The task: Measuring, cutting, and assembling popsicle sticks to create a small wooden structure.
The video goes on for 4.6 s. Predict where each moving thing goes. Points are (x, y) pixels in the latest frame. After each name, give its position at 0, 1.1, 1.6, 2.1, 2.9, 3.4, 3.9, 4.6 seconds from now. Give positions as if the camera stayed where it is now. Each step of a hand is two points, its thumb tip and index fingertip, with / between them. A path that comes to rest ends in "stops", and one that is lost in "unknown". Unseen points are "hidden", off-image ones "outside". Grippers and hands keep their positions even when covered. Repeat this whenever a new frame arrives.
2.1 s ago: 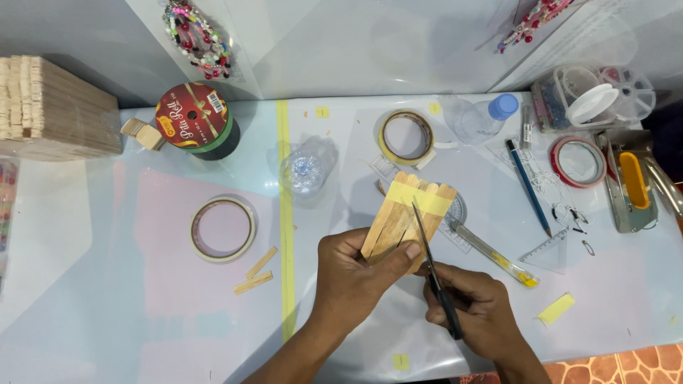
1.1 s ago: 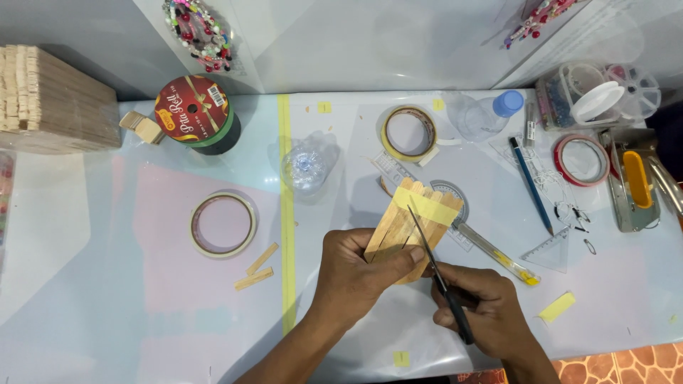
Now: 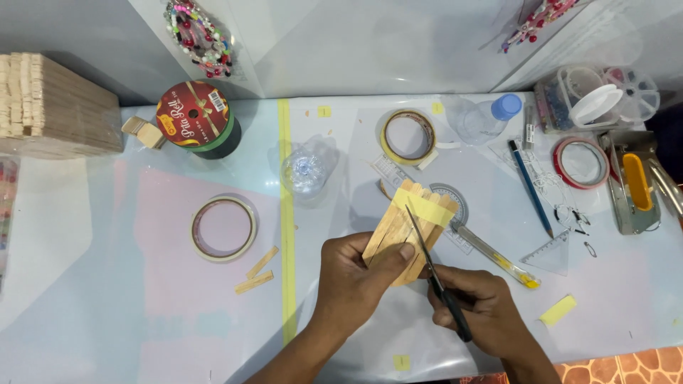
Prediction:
black-handled scissors: (435, 278) (432, 284) (430, 284) stops
round popsicle-stick panel: (395, 254) (387, 263) (390, 267) (389, 269) (387, 271) (383, 257) (382, 261) (381, 264)
popsicle-stick section with yellow tape: (424, 206) (415, 219) (427, 225) (427, 227) (424, 231) (427, 225) (428, 230) (427, 234)
left hand: (411, 247)/(377, 278) (403, 257)/(356, 285) (407, 264)/(379, 289) (406, 266)/(360, 282) (403, 269)/(365, 287) (395, 244)/(401, 245) (397, 250)/(389, 269) (398, 252)/(368, 279)
right hand: (431, 314)/(418, 265) (430, 319)/(414, 277) (439, 324)/(412, 275) (437, 324)/(409, 272) (431, 325)/(417, 278) (415, 313)/(403, 272) (418, 317)/(404, 272) (422, 319)/(408, 276)

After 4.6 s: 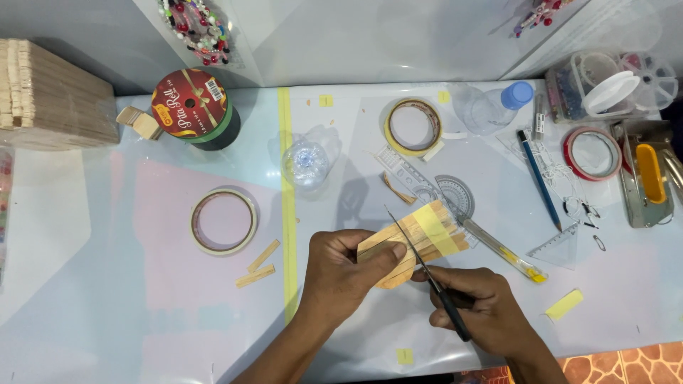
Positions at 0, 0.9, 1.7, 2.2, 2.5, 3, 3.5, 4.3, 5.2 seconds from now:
black-handled scissors: (431, 278) (434, 281) (426, 278) (433, 281) (435, 279) (438, 281) (442, 285) stops
round popsicle-stick panel: (386, 260) (390, 267) (385, 262) (388, 267) (391, 265) (394, 270) (394, 273) (398, 278) (399, 280)
popsicle-stick section with yellow tape: (434, 229) (435, 237) (435, 239) (439, 246) (443, 244) (446, 249) (446, 254) (449, 262) (452, 264)
left hand: (403, 247)/(372, 276) (406, 256)/(356, 277) (399, 247)/(398, 255) (402, 250)/(401, 265) (405, 250)/(403, 262) (404, 250)/(407, 253) (403, 253)/(409, 254) (408, 259)/(416, 265) (412, 263)/(417, 269)
right hand: (427, 316)/(413, 271) (432, 317)/(418, 274) (424, 316)/(408, 268) (432, 319)/(413, 275) (434, 317)/(419, 270) (438, 320)/(422, 271) (443, 326)/(427, 278) (440, 328)/(426, 283) (442, 327)/(428, 277)

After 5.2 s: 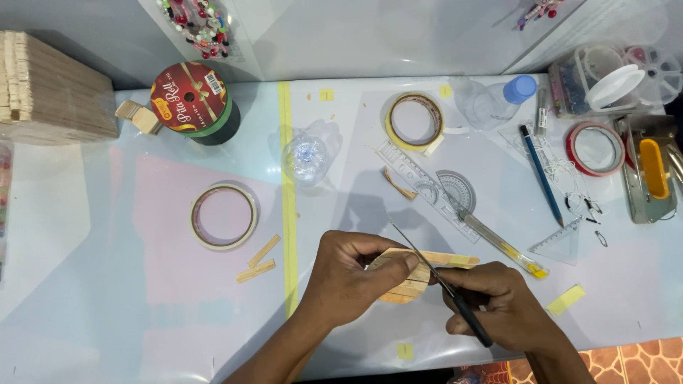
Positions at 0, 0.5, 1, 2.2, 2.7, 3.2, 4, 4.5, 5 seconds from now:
black-handled scissors: (443, 284) (445, 284) (449, 285) (443, 231) (442, 253) (452, 264) stops
round popsicle-stick panel: (400, 275) (403, 277) (405, 282) (359, 214) (326, 202) (390, 242) (396, 215) (392, 217) (391, 219)
popsicle-stick section with yellow tape: (452, 260) (453, 261) (455, 264) (401, 269) stops
left hand: (413, 258)/(418, 264) (415, 261)/(416, 271) (419, 266)/(424, 268) (359, 219)/(365, 187) (309, 199)/(327, 191) (380, 249)/(372, 227) (352, 230)/(356, 211) (348, 212)/(371, 199) (372, 220)/(372, 214)
right hand: (443, 322)/(429, 273) (445, 325)/(430, 274) (451, 330)/(433, 277) (431, 256)/(444, 232) (454, 280)/(459, 266) (394, 251)/(394, 257) (402, 222)/(405, 237) (393, 231)/(381, 239) (393, 234)/(379, 242)

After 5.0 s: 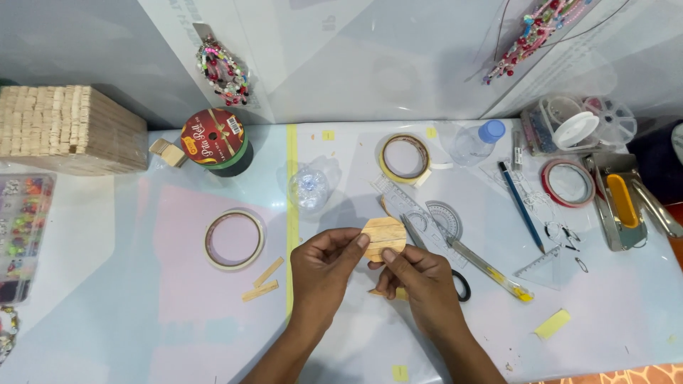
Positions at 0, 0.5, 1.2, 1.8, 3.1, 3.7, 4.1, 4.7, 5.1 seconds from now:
black-handled scissors: (429, 256) hidden hidden hidden (452, 269) (421, 281) (413, 277) (409, 273) (410, 272)
round popsicle-stick panel: (383, 239) (401, 254) (384, 250) (377, 249) (356, 235) (379, 253) stops
left hand: (366, 238)/(366, 233) (384, 263)/(389, 258) (355, 246)/(355, 222) (371, 250)/(373, 233) (363, 236)/(356, 231) (386, 255)/(383, 226) stops
right hand: (385, 252)/(373, 260) (413, 277)/(409, 234) (403, 246)/(405, 219) (397, 244)/(396, 223) (458, 295)/(448, 276) (412, 326)/(401, 277) (404, 319)/(395, 276) (402, 311)/(393, 277) (406, 313)/(398, 275)

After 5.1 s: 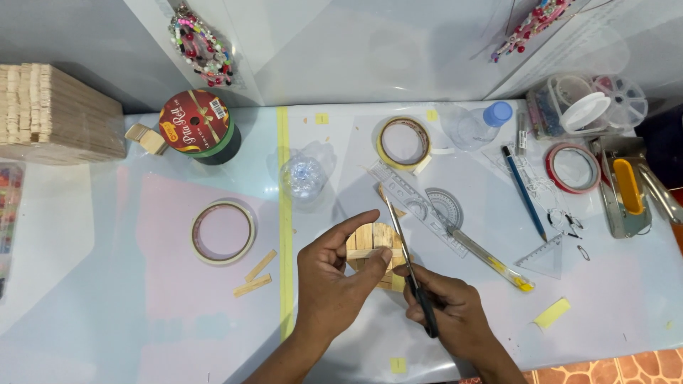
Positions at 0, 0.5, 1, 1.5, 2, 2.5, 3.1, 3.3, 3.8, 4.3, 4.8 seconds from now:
black-handled scissors: (412, 273) (417, 275) (466, 251) (464, 260) stops
round popsicle-stick panel: (375, 250) (374, 252) (357, 241) (350, 250) (339, 245) (346, 240) (333, 223) (328, 222) (295, 215) (244, 197) (231, 197)
popsicle-stick section with yellow tape: (393, 279) (393, 279) (393, 279) (393, 279) (396, 269) (397, 246) (397, 246) (395, 245) (392, 286) (408, 269) (387, 274)
left hand: (387, 250)/(380, 216) (387, 252)/(383, 218) (346, 239)/(351, 198) (344, 253)/(346, 235) (324, 243)/(332, 232) (335, 234)/(338, 222) (314, 218)/(311, 221) (310, 217)/(307, 221) (268, 211)/(272, 213) (208, 198)/(222, 197) (195, 198)/(212, 196)
right hand: (405, 308)/(397, 268) (412, 311)/(404, 275) (463, 290)/(475, 261) (482, 296)/(485, 279) (393, 294)/(396, 245) (429, 265)/(425, 241) (417, 273)/(418, 247) (394, 269)/(404, 221) (399, 303)/(400, 276) (413, 283)/(419, 247) (340, 259)/(337, 246)

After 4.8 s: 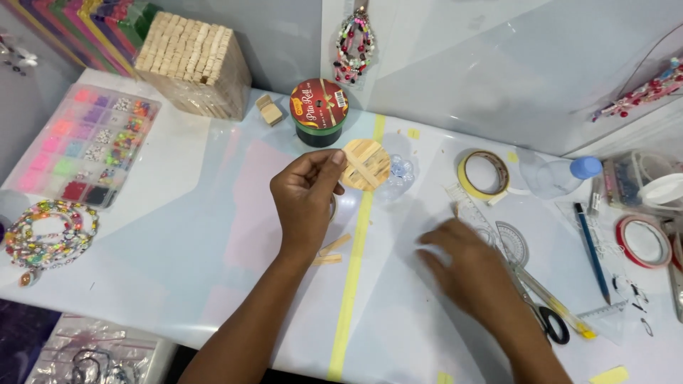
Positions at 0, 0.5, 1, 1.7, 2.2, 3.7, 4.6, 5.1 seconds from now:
round popsicle-stick panel: (364, 164) (367, 167) (398, 189) (413, 202) (415, 205) (381, 184) (406, 213) (409, 213)
popsicle-stick section with yellow tape: (478, 274) (470, 263) stops
short popsicle stick piece: (328, 259) (327, 265) (439, 195) (427, 196) (426, 201) (349, 280) stops
short popsicle stick piece: (334, 244) (334, 244) hidden hidden hidden (337, 259) (418, 207) (420, 207)
left hand: (338, 155)/(346, 160) (343, 157)/(346, 156) (377, 178)/(378, 173) (400, 194)/(400, 187) (400, 197)/(401, 190) (376, 177)/(371, 169) (403, 200)/(407, 196) (402, 201)/(406, 197)
right hand: (421, 254)/(419, 242) (342, 269)/(340, 261) (445, 209)/(443, 201) (433, 206)/(435, 196) (432, 208)/(431, 203) (347, 258)/(342, 251) (428, 218)/(429, 211) (424, 221)/(425, 204)

